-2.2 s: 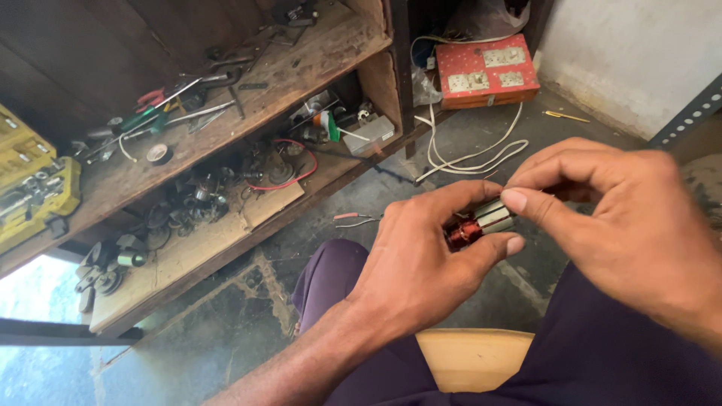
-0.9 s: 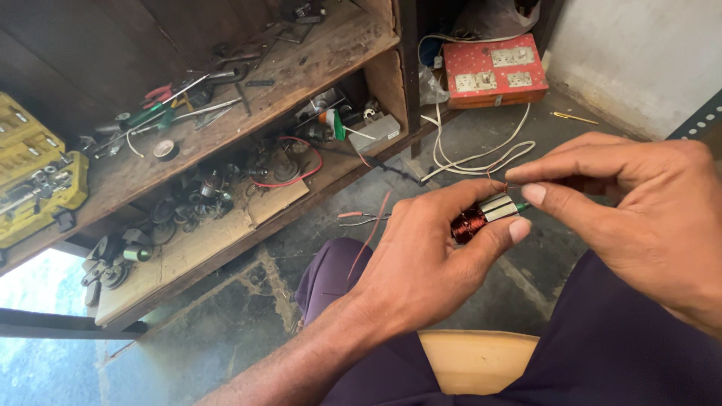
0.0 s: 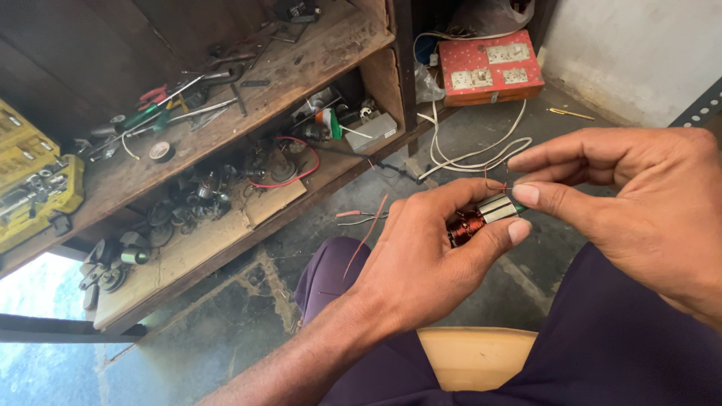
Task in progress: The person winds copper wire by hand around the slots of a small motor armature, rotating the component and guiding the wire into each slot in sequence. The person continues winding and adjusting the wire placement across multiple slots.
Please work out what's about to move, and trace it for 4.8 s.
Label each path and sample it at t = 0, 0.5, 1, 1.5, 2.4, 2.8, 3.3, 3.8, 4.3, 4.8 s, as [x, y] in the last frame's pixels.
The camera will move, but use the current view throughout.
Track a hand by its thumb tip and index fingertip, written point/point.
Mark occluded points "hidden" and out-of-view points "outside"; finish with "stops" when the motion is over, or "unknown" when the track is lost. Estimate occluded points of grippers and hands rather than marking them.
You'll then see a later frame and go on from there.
small motor armature: [486, 214] [499, 230] [478, 209] [498, 187] [515, 157] [500, 171] [512, 148] [486, 166] [442, 174] [418, 165]
thin copper wire: [490, 180] [483, 176] [456, 165] [461, 143] [519, 246] [518, 253] [504, 255] [502, 262] [477, 182] [476, 168]
left hand: [523, 229]/[499, 194] [492, 195]/[503, 199] [464, 177]/[473, 179] [453, 159]/[461, 163] [469, 167]/[471, 144] [455, 152]/[471, 131] [515, 190]/[471, 111] [492, 181]/[492, 131] [458, 195]/[455, 132] [457, 175]/[435, 130]
right hand: [525, 190]/[519, 160] [521, 198]/[514, 169] [485, 227]/[481, 195] [507, 204]/[492, 167] [538, 164]/[523, 128] [526, 176]/[504, 139] [538, 160]/[506, 113] [531, 173]/[496, 140] [496, 220]/[485, 171] [530, 181]/[505, 180]

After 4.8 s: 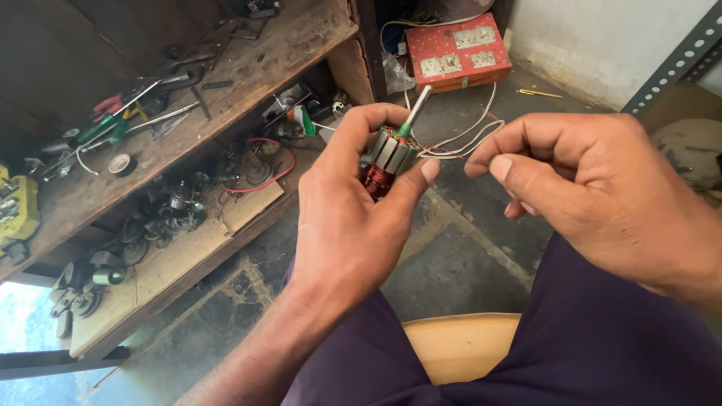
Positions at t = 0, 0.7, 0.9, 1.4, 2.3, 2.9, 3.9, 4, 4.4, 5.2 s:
small motor armature: [389, 158] [428, 163] [428, 159] [437, 164] [417, 140] [449, 153] [467, 167] [465, 167] [466, 173] [458, 180]
thin copper wire: [449, 156] [468, 157] [471, 157] [478, 152] [475, 135] [484, 144] [493, 133] [491, 132] [496, 133] [488, 139]
left hand: [430, 165]/[403, 121] [466, 189]/[454, 112] [466, 181]/[459, 103] [478, 191]/[459, 114] [449, 173]/[423, 100] [478, 185]/[448, 113] [503, 195]/[476, 130] [504, 197]/[474, 131] [507, 207]/[480, 136] [496, 212]/[476, 141]
right hand: [504, 165]/[479, 166] [490, 165]/[483, 144] [487, 169]/[476, 152] [492, 162]/[491, 138] [506, 140]/[513, 124] [500, 158]/[508, 138] [514, 141]/[515, 131] [516, 143]/[512, 134] [516, 156]/[511, 151] [502, 150]/[493, 142]

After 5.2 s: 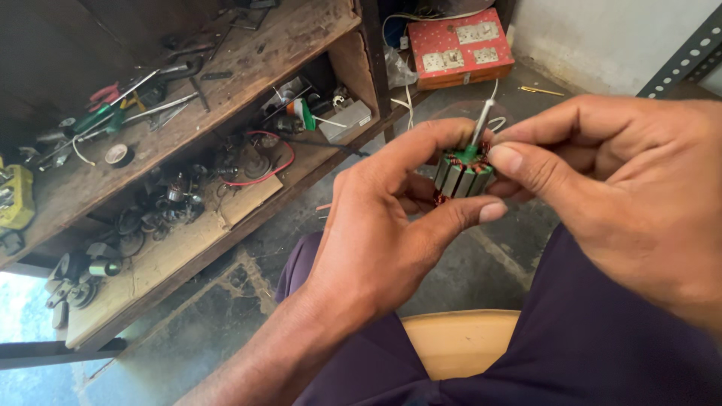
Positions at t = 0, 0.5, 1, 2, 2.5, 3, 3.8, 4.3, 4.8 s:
small motor armature: [460, 176] [462, 165] [462, 166] [461, 171] [447, 146] [441, 130] [439, 143] [446, 151] [411, 135]
thin copper wire: [492, 135] [489, 134] [486, 142] [505, 171] [495, 128] [499, 124] [506, 116] [493, 118] [453, 96]
left hand: [498, 209]/[480, 137] [501, 192]/[482, 122] [494, 202]/[479, 112] [480, 204]/[482, 150] [477, 171]/[466, 109] [452, 144]/[444, 86] [466, 161]/[462, 96] [441, 135]/[469, 118] [419, 128]/[419, 104]
right hand: [506, 147]/[497, 139] [509, 140]/[501, 135] [509, 140]/[496, 131] [535, 174]/[531, 161] [543, 125]/[526, 101] [615, 47]/[571, 67] [526, 100]/[533, 94] [610, 49]/[577, 58] [688, 14]/[652, 40]

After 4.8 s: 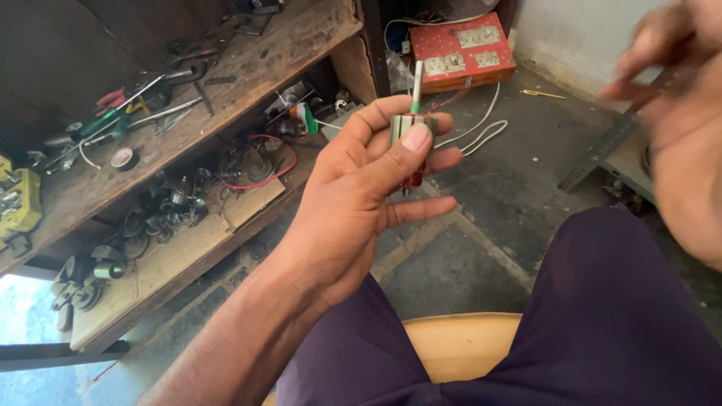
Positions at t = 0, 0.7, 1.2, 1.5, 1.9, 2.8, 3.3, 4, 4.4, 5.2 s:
small motor armature: [412, 138] [450, 160] [453, 159] [458, 171] [462, 172] [455, 165] [461, 189] [468, 202] [457, 200] [451, 196]
thin copper wire: [453, 99] [487, 134] [491, 138] [487, 151] [490, 151] [478, 147] [480, 154] [482, 161] [474, 161] [513, 112]
left hand: [419, 130]/[420, 107] [458, 156]/[467, 120] [477, 174]/[471, 120] [488, 192]/[476, 137] [487, 193]/[476, 138] [482, 187]/[471, 132] [439, 146]/[471, 146] [463, 165]/[477, 156] [451, 164]/[471, 161] [446, 159]/[473, 156]
right hand: [685, 17]/[650, 42] [504, 140]/[515, 122] [502, 144]/[518, 126] [501, 149]/[515, 131] [502, 160]/[504, 146] [497, 151]/[490, 134] [497, 156]/[502, 147] [494, 161]/[494, 147] [488, 167]/[481, 150] [501, 175]/[480, 150]

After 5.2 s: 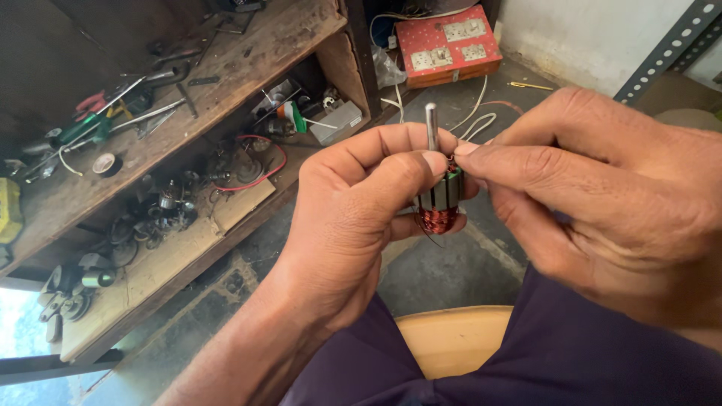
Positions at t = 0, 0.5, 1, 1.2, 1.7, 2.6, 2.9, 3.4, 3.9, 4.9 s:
small motor armature: [438, 192] [443, 193] [455, 195] [445, 189] [453, 199] [451, 162] [454, 162] [462, 170] [455, 145] [447, 172]
thin copper wire: [496, 105] [465, 163] [476, 160] [463, 153] [467, 161] [473, 138] [476, 140] [489, 156] [519, 153] [476, 143]
left hand: [431, 154]/[458, 151] [431, 150]/[459, 148] [441, 149]/[467, 153] [433, 145]/[454, 144] [447, 158]/[465, 154] [473, 180]/[468, 110] [474, 182]/[468, 104] [497, 195]/[485, 102] [471, 170]/[471, 94] [490, 203]/[471, 130]
right hand: [487, 169]/[464, 145] [482, 165]/[479, 145] [478, 158]/[494, 136] [478, 153]/[475, 134] [480, 161]/[484, 150] [510, 131]/[478, 132] [513, 133]/[476, 140] [514, 141]/[493, 153] [547, 122]/[510, 126] [502, 141]/[485, 140]

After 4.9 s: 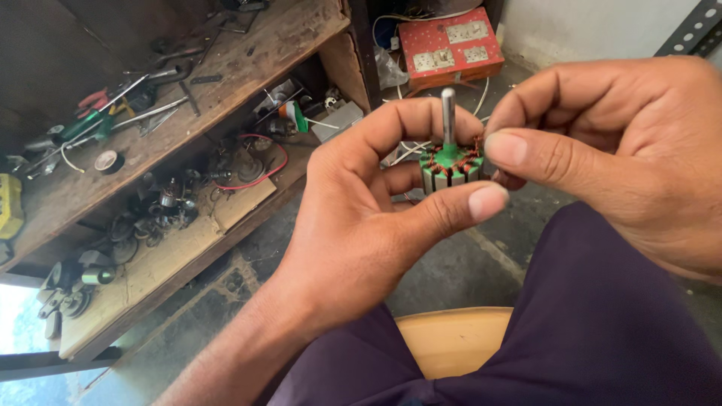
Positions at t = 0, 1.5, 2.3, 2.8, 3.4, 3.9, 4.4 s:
small motor armature: [450, 171] [436, 169] [445, 176] [444, 181] [428, 164] [439, 169] [448, 180]
thin copper wire: [479, 143] [504, 116] [478, 148] [482, 149] [460, 130] [479, 133] [530, 139]
left hand: [493, 203]/[475, 131] [464, 179]/[455, 129] [475, 192]/[463, 144] [475, 198]/[466, 151] [462, 186]/[441, 113] [479, 199]/[460, 126] [486, 209]/[474, 131]
right hand: [505, 142]/[488, 141] [586, 45]/[580, 43] [488, 151]/[484, 130] [535, 114]/[529, 102] [548, 91]/[548, 81] [498, 139]/[502, 120] [507, 152]/[494, 137]

